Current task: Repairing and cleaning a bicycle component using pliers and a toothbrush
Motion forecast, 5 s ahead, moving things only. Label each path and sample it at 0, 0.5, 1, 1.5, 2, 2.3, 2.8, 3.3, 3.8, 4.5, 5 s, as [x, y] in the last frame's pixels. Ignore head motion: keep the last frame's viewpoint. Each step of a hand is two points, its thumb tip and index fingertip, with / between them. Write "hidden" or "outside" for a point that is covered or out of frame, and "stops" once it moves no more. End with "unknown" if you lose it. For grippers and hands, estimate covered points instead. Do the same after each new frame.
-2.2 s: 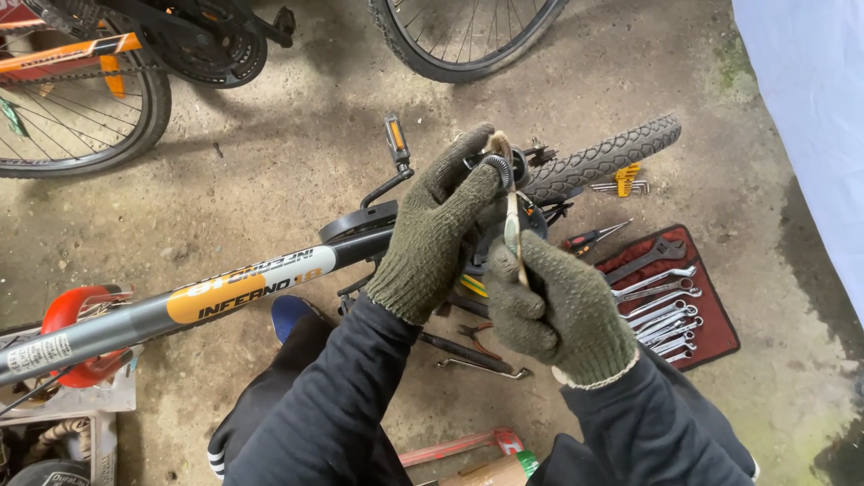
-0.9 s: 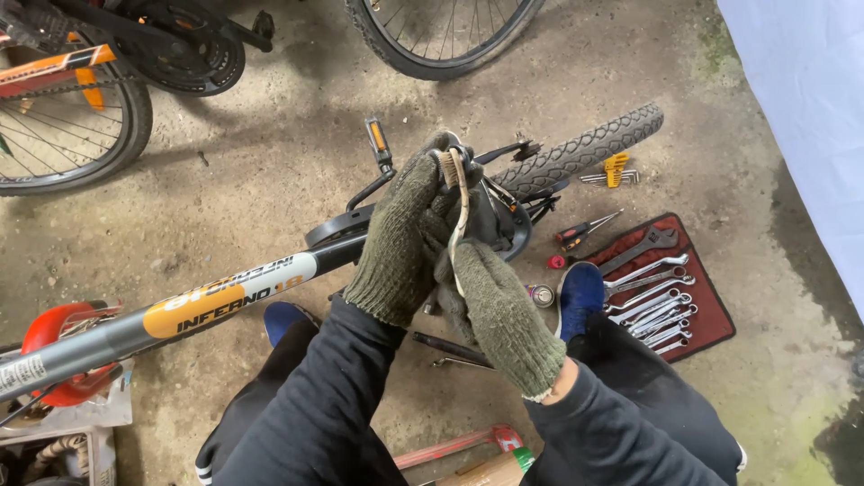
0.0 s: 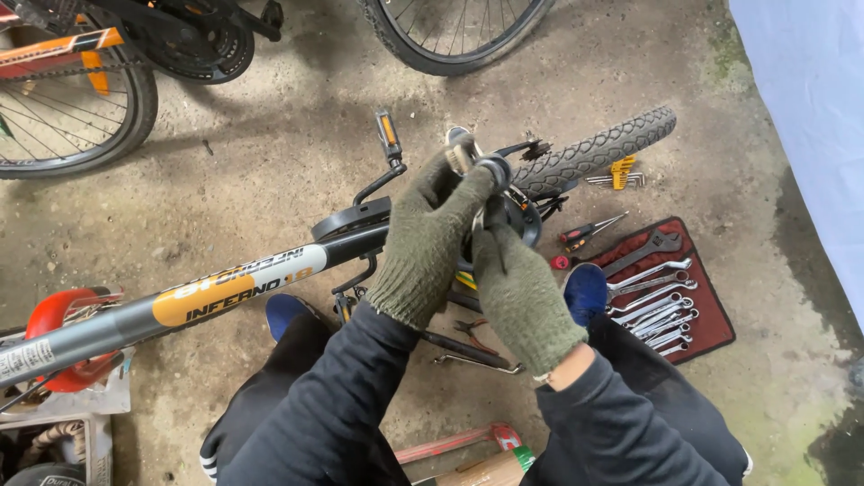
dirty white and green toothbrush: [479, 216] [490, 214] [489, 214] [473, 222] [473, 220] [469, 220] [462, 227] [481, 213] [475, 217] [469, 222] [479, 217]
small round black metal bicycle component: [494, 170] [489, 173] [490, 176] [444, 168] [450, 169] [443, 168] [433, 165] [465, 174] [448, 165] [436, 159] [456, 169]
left hand: [488, 170]/[469, 137] [490, 167]/[460, 134] [492, 170]/[454, 140] [450, 161]/[407, 153] [456, 163]/[434, 154] [443, 162]/[429, 161] [432, 163]/[426, 163] [481, 160]/[456, 158] [461, 153]/[436, 153] [438, 152]/[424, 153] [474, 158]/[453, 154]
right hand: [470, 250]/[468, 239] [493, 243]/[507, 241] [489, 255]/[494, 238] [477, 251]/[486, 233] [475, 250]/[487, 232] [475, 250]/[488, 233] [481, 241]/[492, 234] [489, 246]/[499, 224] [489, 254]/[494, 228] [484, 244]/[495, 230] [485, 245]/[495, 236]

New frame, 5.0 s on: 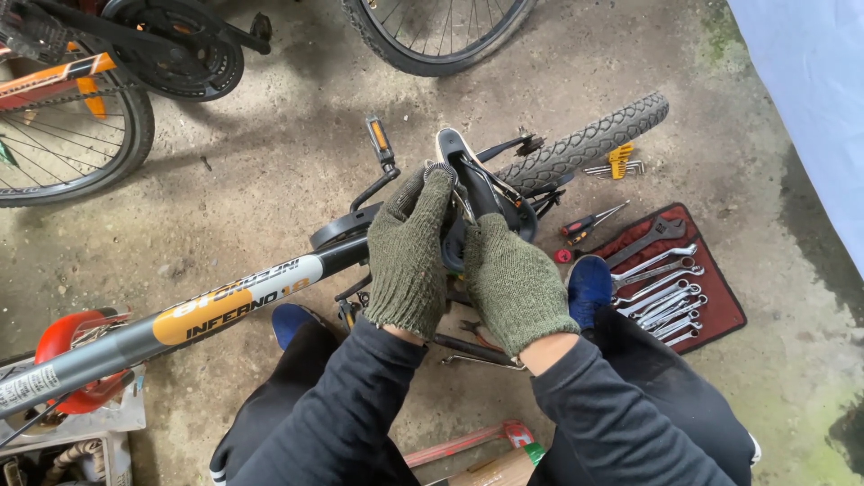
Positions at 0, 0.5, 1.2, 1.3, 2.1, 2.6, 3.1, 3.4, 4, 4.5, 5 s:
dirty white and green toothbrush: [471, 219] [460, 228] [455, 230] [464, 224] [472, 219] [474, 218] [459, 226] [466, 216] [465, 221] [450, 232] [457, 230]
small round black metal bicycle component: [440, 174] [422, 166] [418, 165] [434, 167] [441, 169] [451, 178] [429, 168] [437, 171] [438, 171] [423, 170] [421, 166]
left hand: [455, 164]/[438, 159] [424, 162]/[409, 157] [421, 159]/[411, 154] [435, 162]/[422, 155] [445, 162]/[405, 151] [447, 173]/[414, 162] [426, 165]/[396, 153] [441, 167]/[411, 154] [434, 167]/[409, 155] [422, 169]/[399, 154] [424, 161]/[408, 149]
right hand: [478, 247]/[488, 237] [467, 254]/[477, 245] [467, 263]/[477, 233] [478, 257]/[485, 224] [486, 257]/[490, 223] [476, 246]/[488, 240] [464, 255]/[474, 239] [466, 235]/[479, 241] [458, 259]/[470, 251] [461, 266]/[462, 248] [458, 263]/[481, 258]

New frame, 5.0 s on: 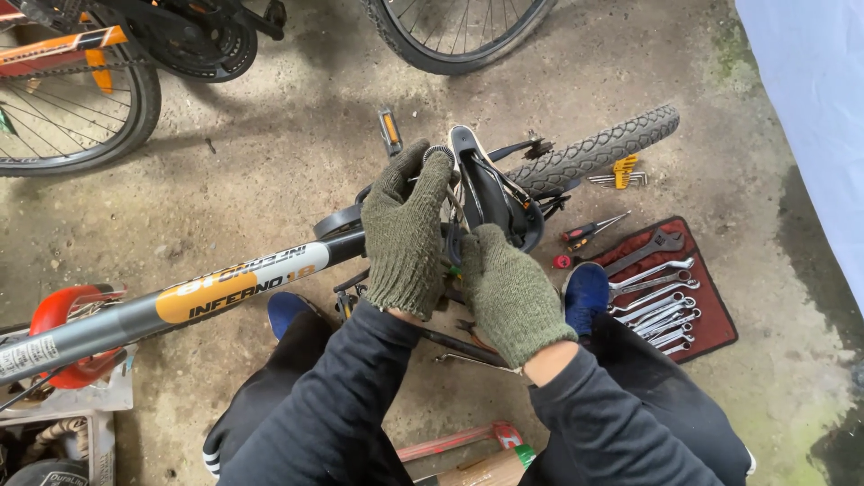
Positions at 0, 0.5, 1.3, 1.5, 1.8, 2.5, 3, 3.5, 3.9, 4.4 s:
dirty white and green toothbrush: [464, 225] [469, 213] [462, 223] [472, 212] [463, 218] [475, 212] [475, 216] [477, 216] [478, 217] [487, 204]
small round black metal bicycle component: [439, 157] [445, 157] [440, 152] [450, 156] [437, 151] [450, 151] [455, 151] [472, 147] [472, 149] [474, 156]
left hand: [445, 151]/[426, 138] [447, 148]/[427, 133] [448, 142]/[427, 126] [455, 149]/[432, 133] [445, 139]/[420, 122] [458, 141]/[437, 121] [457, 145]/[446, 125] [456, 144]/[457, 119] [461, 158]/[471, 120] [475, 174]/[464, 120]
right hand: [464, 258]/[486, 255] [472, 237]/[482, 232] [467, 249]/[472, 251] [471, 245]/[474, 241] [467, 242]/[471, 242] [480, 242]/[486, 238] [473, 255]/[468, 236] [495, 233]/[471, 266] [492, 231]/[473, 266] [500, 227]/[478, 256]

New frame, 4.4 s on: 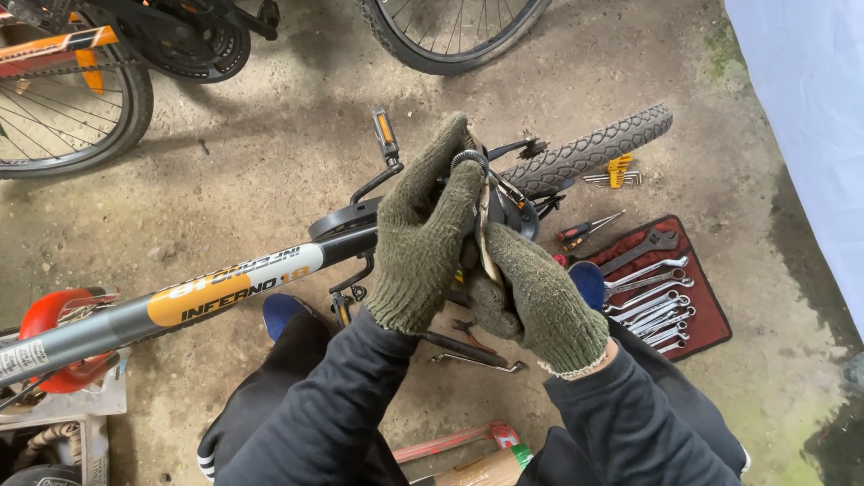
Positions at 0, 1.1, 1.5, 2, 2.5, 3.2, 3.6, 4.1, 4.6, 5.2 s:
dirty white and green toothbrush: [483, 208] [476, 210] [458, 218] [472, 216] [483, 210] [472, 214] [481, 209] [476, 212] [475, 211] [467, 215]
small round black metal bicycle component: [470, 161] [467, 150] [438, 147] [461, 151] [477, 156] [460, 152] [478, 155] [466, 152] [469, 152] [456, 150]
left hand: [471, 179]/[460, 125] [454, 148]/[453, 122] [427, 139]/[430, 116] [441, 143]/[444, 124] [464, 151]/[462, 132] [443, 142]/[448, 128] [466, 149]/[465, 132] [444, 145]/[450, 133] [452, 146]/[457, 128] [442, 143]/[449, 128]
right hand: [496, 231]/[474, 260] [498, 230]/[465, 260] [497, 235]/[468, 258] [501, 251]/[469, 249] [496, 232]/[482, 254] [481, 261]/[468, 244] [489, 234]/[472, 255] [486, 241]/[478, 263] [502, 246]/[470, 261] [474, 300]/[459, 254]

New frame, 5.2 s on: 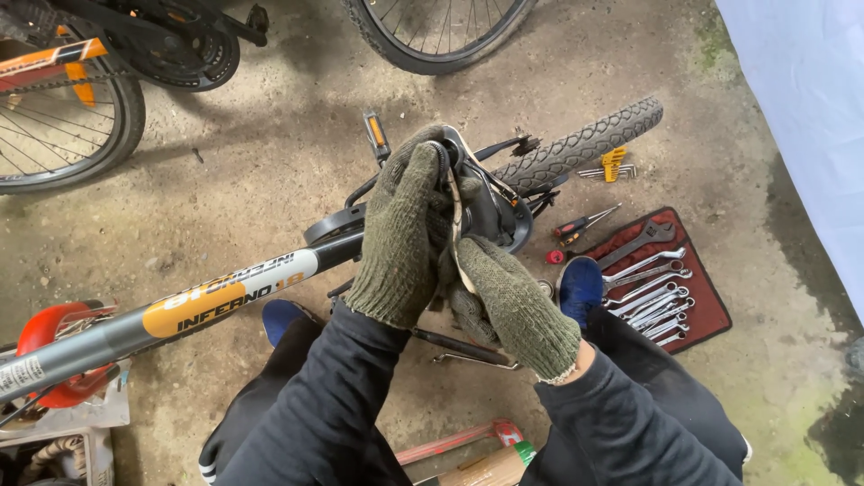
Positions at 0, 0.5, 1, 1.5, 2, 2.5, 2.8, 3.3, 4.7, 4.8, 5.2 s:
small round black metal bicycle component: [443, 153] [438, 157] [421, 153] [437, 155] [465, 157] [451, 157] [438, 154] [429, 152] [439, 158] [438, 157] [429, 158]
left hand: [428, 146]/[435, 130] [427, 150]/[435, 133] [403, 147]/[413, 129] [420, 145]/[424, 127] [454, 154]/[451, 126] [434, 151]/[433, 130] [413, 149]/[418, 129] [407, 152]/[420, 132] [414, 149]/[423, 131] [410, 147]/[418, 128] [401, 146]/[407, 132]
right hand: [468, 301]/[451, 256] [469, 299]/[452, 250] [452, 307]/[437, 267] [459, 293]/[451, 245] [484, 247]/[466, 240] [474, 280]/[464, 257] [467, 293]/[461, 248] [459, 277]/[442, 274] [462, 295]/[453, 246] stops

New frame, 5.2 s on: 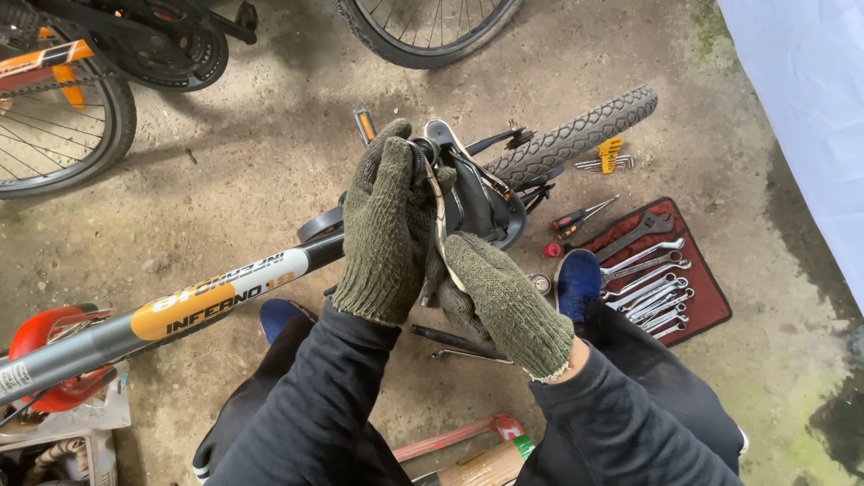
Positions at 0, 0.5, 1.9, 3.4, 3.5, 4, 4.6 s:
small round black metal bicycle component: [421, 153] [416, 148] [421, 153] [467, 169] [444, 149] [434, 152] [424, 147]
left hand: [392, 141]/[399, 127] [393, 140]/[394, 122] [402, 140]/[394, 120] [459, 160]/[433, 126] [432, 145]/[403, 116] [435, 139]/[388, 113] [414, 139]/[387, 123]
right hand: [454, 293]/[446, 243] [441, 298]/[444, 239] [451, 277]/[440, 248] [447, 261]/[439, 262] [446, 281]/[434, 262] [453, 254]/[453, 244] [463, 250]/[469, 229]

